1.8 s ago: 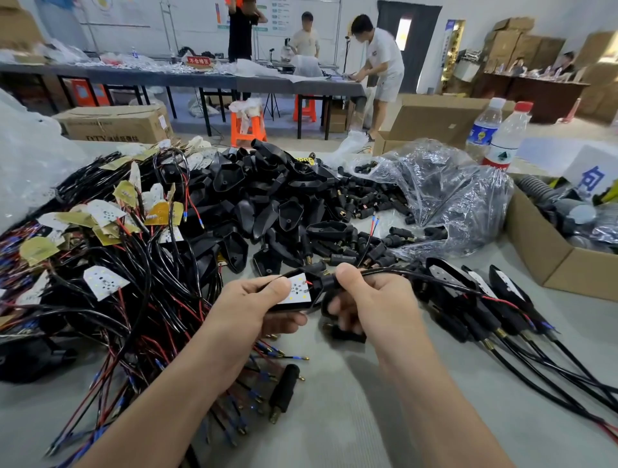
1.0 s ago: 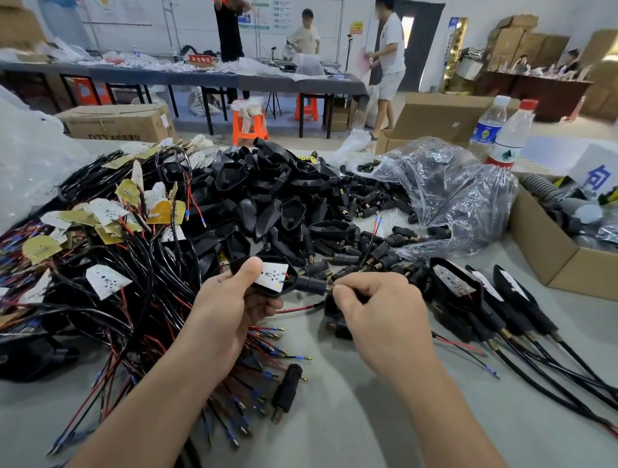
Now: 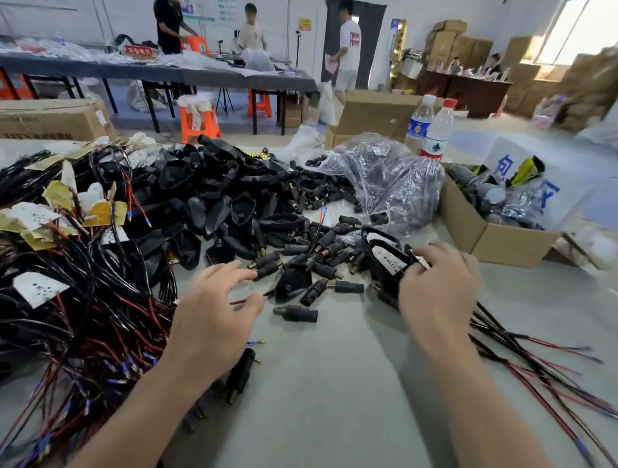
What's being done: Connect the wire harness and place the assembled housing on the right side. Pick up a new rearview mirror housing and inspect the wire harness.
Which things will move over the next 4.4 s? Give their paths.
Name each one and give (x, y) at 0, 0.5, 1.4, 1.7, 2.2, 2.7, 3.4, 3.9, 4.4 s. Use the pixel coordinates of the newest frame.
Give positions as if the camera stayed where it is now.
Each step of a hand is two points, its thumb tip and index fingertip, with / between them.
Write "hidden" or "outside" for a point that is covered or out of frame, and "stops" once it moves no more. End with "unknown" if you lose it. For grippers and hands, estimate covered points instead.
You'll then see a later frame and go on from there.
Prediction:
black teardrop mirror housing shell: (293, 282) (271, 273) (284, 263) (266, 262) (199, 242) (155, 238) (137, 238) (166, 244) (226, 267)
wire harness with white and yellow LED board: (312, 247) (314, 240) (255, 277) (268, 287) (288, 302) (301, 287) (301, 270) (307, 274) (311, 276)
left hand: (258, 291)/(257, 270) (246, 301)/(250, 304) (235, 281)/(245, 276) (271, 289)/(272, 252) (182, 243)/(206, 235) (146, 232)/(168, 228) (122, 232)/(153, 223) (155, 239)/(184, 232) (216, 257)/(240, 249)
right hand: (420, 269)/(411, 253) (277, 272)/(276, 260) (307, 263)/(300, 240) (290, 270)/(281, 271) (303, 262)/(290, 249) (205, 323)/(220, 328) (293, 263)/(282, 227) (245, 317)/(241, 315) (305, 271)/(305, 266)

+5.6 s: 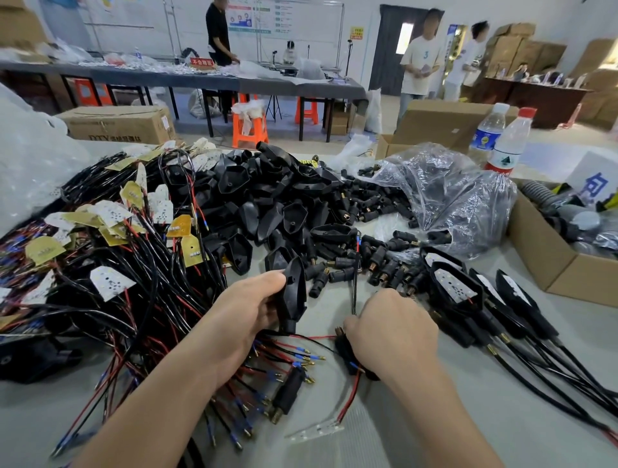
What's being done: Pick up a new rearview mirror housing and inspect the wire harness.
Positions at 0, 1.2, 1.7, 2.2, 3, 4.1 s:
black teardrop mirror housing shell: (293, 292) (283, 293) (294, 327) (270, 313) (282, 290) (294, 308)
wire harness with white and yellow LED board: (354, 307) (369, 258) (370, 264) (384, 245) (325, 329) (357, 266)
left hand: (280, 278)/(299, 279) (287, 272)/(303, 252) (318, 309)/(313, 344) (297, 289)/(293, 300) (321, 313)/(320, 307) (317, 335)/(291, 334)
right hand: (355, 310)/(373, 317) (378, 253)/(363, 250) (398, 239)/(381, 241) (429, 227)/(415, 228) (315, 270)/(331, 302) (374, 231)/(368, 258)

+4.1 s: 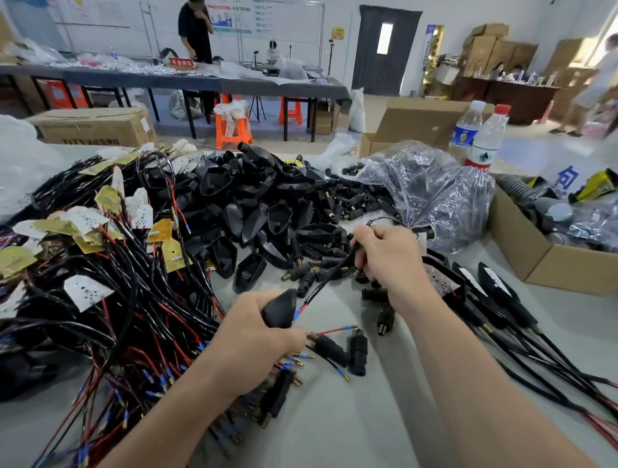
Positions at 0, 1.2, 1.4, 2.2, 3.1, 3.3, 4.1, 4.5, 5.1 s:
black teardrop mirror housing shell: (280, 310) (267, 294) (264, 288) (267, 279) (311, 272) (314, 279) (355, 254) (375, 267) (324, 286)
wire harness with white and yellow LED board: (342, 264) (313, 255) (329, 244) (339, 242) (370, 262) (366, 255) (275, 247) (285, 277) (297, 291)
left hand: (304, 336)/(277, 336) (299, 319)/(299, 297) (301, 300)/(299, 295) (307, 291)/(295, 268) (298, 306)/(311, 264) (296, 328)/(309, 272) (175, 252)/(188, 250) (211, 282)/(224, 278) (308, 295)/(301, 269)
right hand: (359, 230)/(353, 256) (318, 237)/(314, 246) (313, 269)/(305, 270) (288, 282)/(282, 294) (298, 286)/(312, 311) (300, 293)/(335, 299) (368, 248)/(363, 255) (383, 245)/(384, 251) (343, 266)/(340, 267)

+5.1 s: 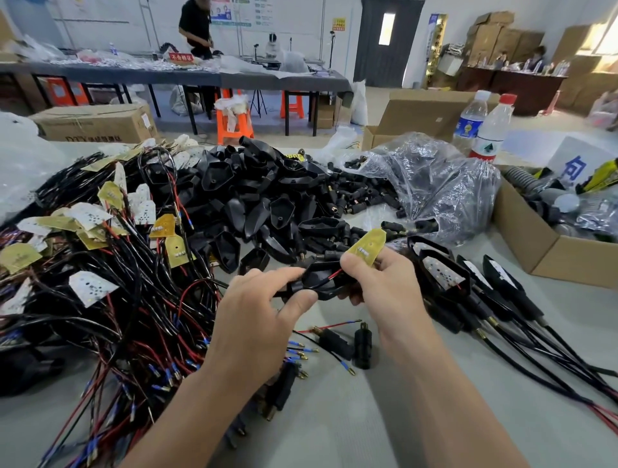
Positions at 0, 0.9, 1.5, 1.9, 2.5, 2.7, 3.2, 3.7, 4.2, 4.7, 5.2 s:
black teardrop mirror housing shell: (326, 280) (322, 282) (335, 277) (345, 297) (345, 355) (362, 360) (376, 353) (341, 381) (296, 445) (295, 458) (295, 465)
wire harness with white and yellow LED board: (299, 286) (290, 290) (293, 290) (287, 297) (239, 274) (239, 271) (285, 256) (268, 278) (294, 326) (325, 324) (307, 376)
left hand: (310, 289)/(303, 263) (308, 295)/(299, 266) (321, 297)/(313, 262) (303, 302)/(311, 276) (312, 308)/(316, 316) (319, 316)/(331, 308) (263, 249)/(278, 238) (264, 263)/(286, 272) (299, 295)/(316, 309) (332, 321)/(339, 345) (292, 287)/(298, 275)
right hand: (345, 260)/(342, 261) (338, 270)/(364, 300) (328, 285)/(358, 273) (330, 301)/(336, 290) (342, 268)/(339, 296) (313, 304)/(301, 317) (324, 309)/(312, 314) (286, 325)/(283, 335) (327, 265)/(313, 263) (351, 248)/(341, 249) (293, 302)/(295, 317)

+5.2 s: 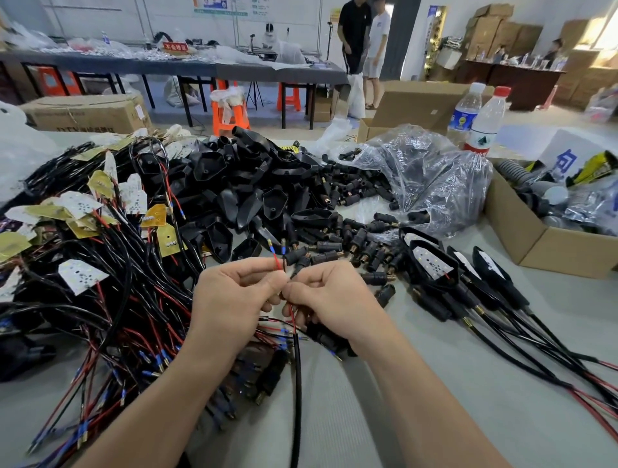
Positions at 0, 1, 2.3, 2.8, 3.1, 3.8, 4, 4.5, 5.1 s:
black teardrop mirror housing shell: (283, 447) (282, 461) hidden hidden hidden hidden hidden (276, 450) (269, 456)
wire harness with white and yellow LED board: (296, 362) (282, 361) (280, 371) (283, 366) (290, 362) (284, 360) (285, 361) (270, 365) (266, 353)
black rubber stem with brass threaded tip: hidden (339, 254) (323, 282) (320, 271) (326, 264) (311, 268) (307, 269) (301, 270) (275, 264)
left hand: (283, 276)/(289, 263) (270, 266)/(279, 263) (277, 285)/(290, 281) (290, 286)/(296, 283) (289, 287)/(292, 286) (297, 275)/(293, 272) (294, 278)/(289, 267) (291, 282)/(290, 267) (285, 275)/(291, 267)
right hand: (284, 290)/(286, 306) (344, 252)/(339, 242) (314, 294)/(292, 277) (308, 283)/(310, 268) (309, 276)/(316, 256) (325, 247)/(296, 258) (327, 245)/(294, 259) (355, 229)/(322, 246) (308, 262)/(298, 269)

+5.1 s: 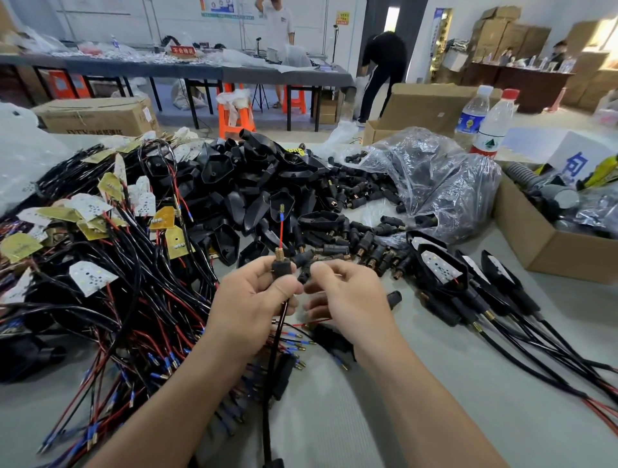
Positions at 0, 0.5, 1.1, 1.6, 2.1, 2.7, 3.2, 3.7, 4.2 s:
wire harness with white and yellow LED board: (272, 359) (293, 351) (306, 358) (282, 355) (289, 351) (289, 356) (278, 359) stops
black rubber stem with brass threaded tip: (282, 269) (278, 265) (279, 277) (263, 269) (264, 267) (267, 270) (266, 273) (265, 270) (271, 273)
left hand: (292, 280)/(298, 272) (291, 275)/(298, 264) (255, 258)/(277, 260) (241, 253)/(258, 252) (240, 253)/(259, 251) (246, 245)/(264, 248) (245, 249)/(262, 252) (243, 247)/(260, 251) (253, 249)/(267, 255)
right hand: (315, 267)/(305, 274) (315, 275)/(333, 241) (319, 262)/(308, 276) (314, 301)/(339, 317) (315, 291)/(316, 312) (310, 310)/(338, 322) (301, 288)/(299, 296) (303, 261)/(298, 275) (300, 280)/(299, 288)

